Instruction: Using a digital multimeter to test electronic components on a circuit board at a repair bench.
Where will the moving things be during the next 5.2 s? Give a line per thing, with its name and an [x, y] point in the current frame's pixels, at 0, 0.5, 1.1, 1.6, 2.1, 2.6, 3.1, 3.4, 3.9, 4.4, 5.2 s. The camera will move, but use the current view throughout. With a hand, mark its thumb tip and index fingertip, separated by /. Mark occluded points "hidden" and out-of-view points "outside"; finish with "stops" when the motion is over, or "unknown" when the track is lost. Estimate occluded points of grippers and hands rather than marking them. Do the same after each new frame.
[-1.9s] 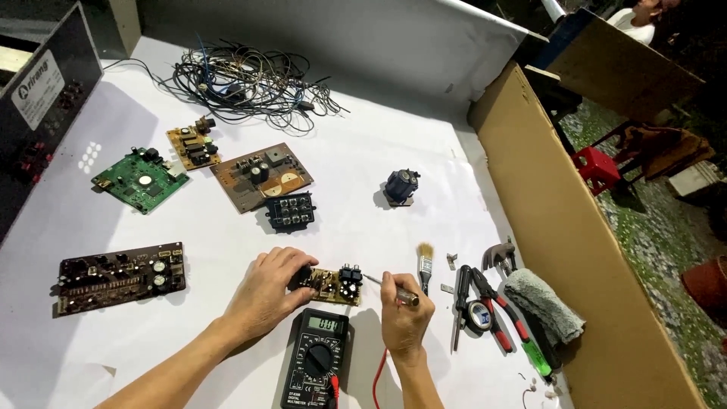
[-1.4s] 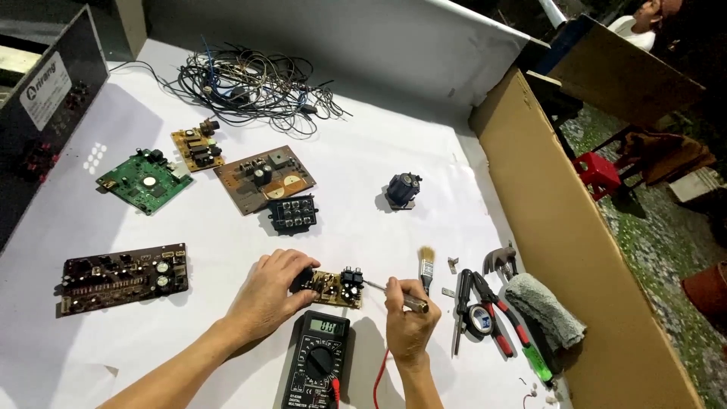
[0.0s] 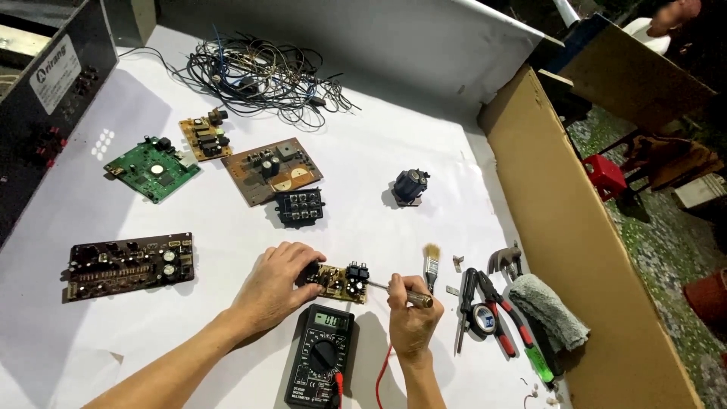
clear-handled tester screwdriver: [404, 294] [408, 295] [391, 299] [405, 298] [402, 296] [402, 294] [407, 298] [406, 298] [396, 297] [390, 300] [388, 300]
right hand: [398, 278]/[392, 295] [405, 278]/[396, 298] [379, 279]/[380, 299] [399, 281]/[395, 301] [393, 278]/[391, 299] [393, 277]/[392, 300] [400, 281]/[392, 301] [396, 281]/[393, 303] [383, 281]/[380, 295] [373, 285]/[370, 294] [374, 285]/[370, 299]

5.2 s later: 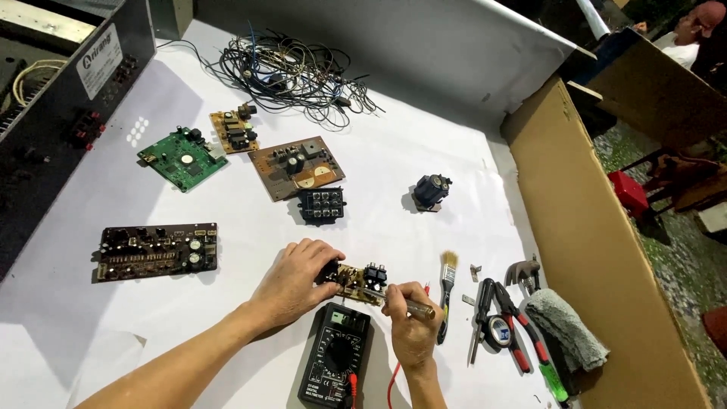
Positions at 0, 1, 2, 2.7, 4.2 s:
clear-handled tester screwdriver: [406, 304] [401, 304] [396, 303] [391, 290] [397, 288]
right hand: [393, 288]/[387, 302] [387, 292]/[384, 299] [382, 293]/[379, 299] [378, 278]/[376, 293] [383, 278]/[383, 288]

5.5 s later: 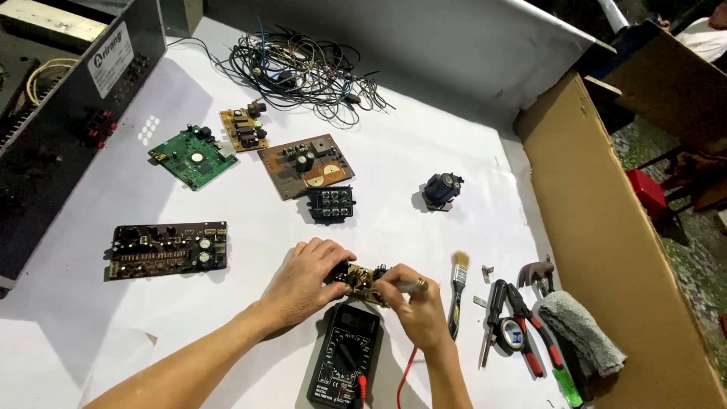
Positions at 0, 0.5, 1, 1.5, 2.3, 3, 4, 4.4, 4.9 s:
right hand: [377, 282]/[378, 293] [393, 275]/[390, 288] [396, 272]/[394, 286] [390, 274]/[389, 289] [392, 280]/[392, 296] [378, 285]/[381, 294] [404, 277]/[395, 283] [394, 279]/[389, 286] [387, 281]/[380, 284]

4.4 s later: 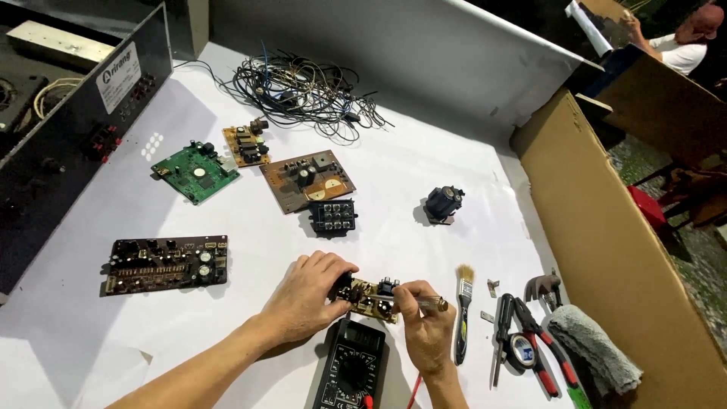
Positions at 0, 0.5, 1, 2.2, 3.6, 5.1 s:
clear-handled tester screwdriver: [411, 300] [407, 302] [411, 294] [427, 295] hidden [477, 326]
red multimeter probe with lead: [417, 384] [417, 384] [417, 384] [417, 384] [451, 318] [406, 292]
right hand: [399, 290]/[394, 299] [392, 293]/[384, 296] [406, 279]/[395, 289] [418, 281]/[405, 288] [463, 310]/[456, 296] [400, 290]/[396, 294]

